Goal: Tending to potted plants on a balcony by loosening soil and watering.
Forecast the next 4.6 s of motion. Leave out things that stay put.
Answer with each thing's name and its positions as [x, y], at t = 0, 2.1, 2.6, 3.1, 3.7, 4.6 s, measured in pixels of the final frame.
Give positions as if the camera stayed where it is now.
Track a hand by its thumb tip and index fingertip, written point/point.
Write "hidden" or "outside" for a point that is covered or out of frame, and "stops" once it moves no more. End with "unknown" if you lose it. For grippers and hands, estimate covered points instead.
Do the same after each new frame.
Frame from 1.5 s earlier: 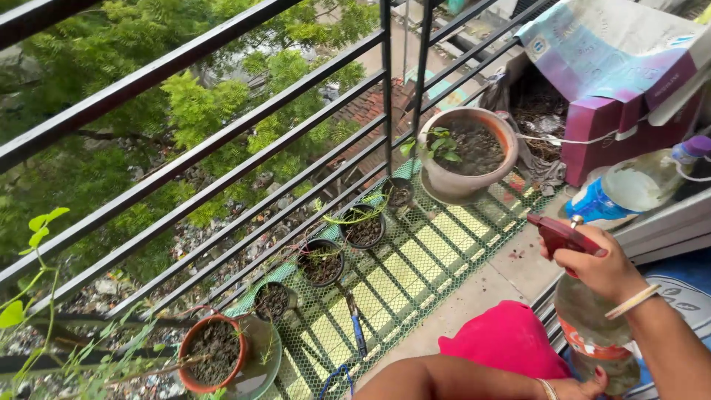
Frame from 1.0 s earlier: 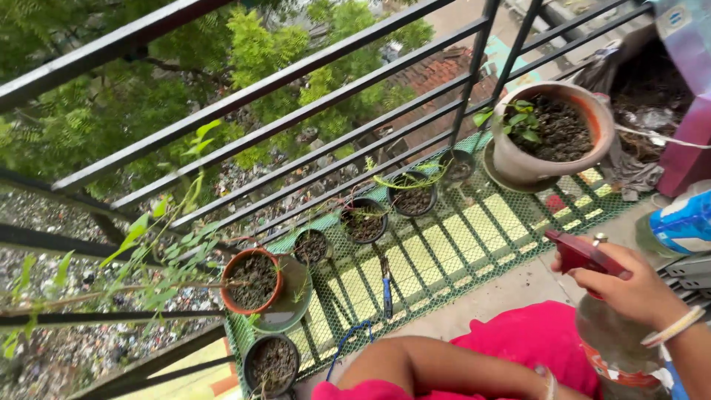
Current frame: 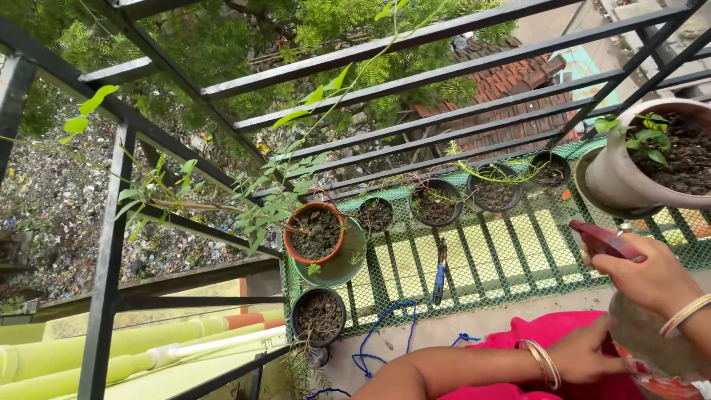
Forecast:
clear spray bottle with red trigger: [650, 324] [571, 106] [547, 159] [543, 217] [500, 275] [489, 269]
left hand: [637, 367]/[626, 340] [551, 223]/[536, 41] [555, 235]/[533, 147] [535, 271]/[514, 203] [516, 313]/[510, 273] [395, 338]/[393, 318]

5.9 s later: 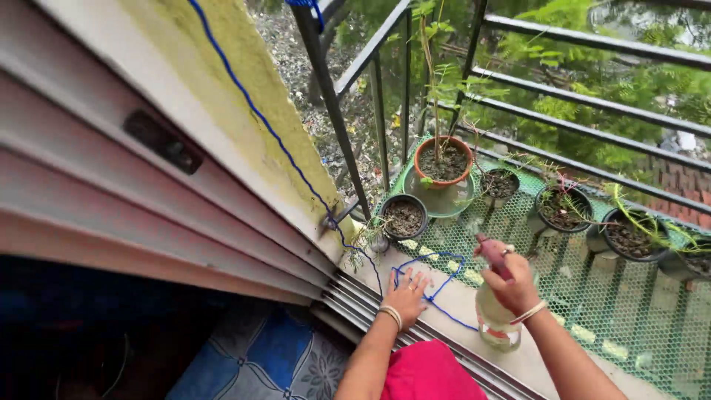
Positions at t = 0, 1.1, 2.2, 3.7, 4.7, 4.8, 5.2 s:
clear spray bottle with red trigger: [500, 302] [526, 321] [532, 363] [533, 399] outside outside outside
left hand: [429, 308]/[430, 280] [521, 366]/[490, 298] unknown
right hand: [485, 272]/[479, 252] [547, 314]/[543, 283] [482, 313]/[477, 293] [499, 336]/[493, 325] outside outside outside

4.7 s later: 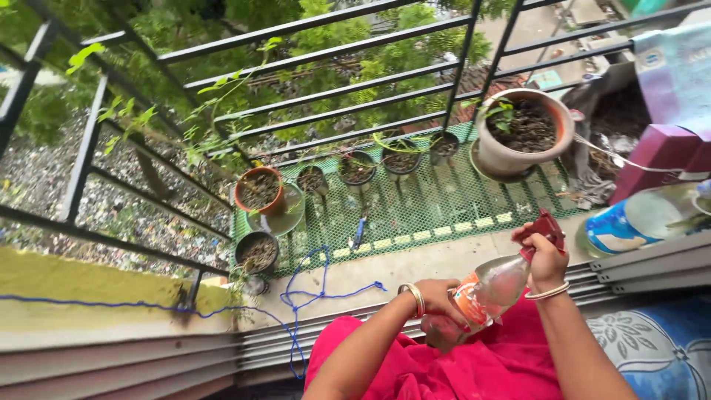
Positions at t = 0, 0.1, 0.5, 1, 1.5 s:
clear spray bottle with red trigger: [491, 287] [495, 282] [478, 273] [415, 292] [376, 311]
left hand: [462, 327]/[462, 290] [465, 318]/[467, 283] [455, 318]/[450, 281] [438, 343]/[418, 297] [420, 345]/[401, 310]
right hand: [527, 239]/[527, 226] [539, 237]/[538, 223] [503, 225]/[500, 210] [386, 247]/[379, 242] [325, 293]/[321, 287]

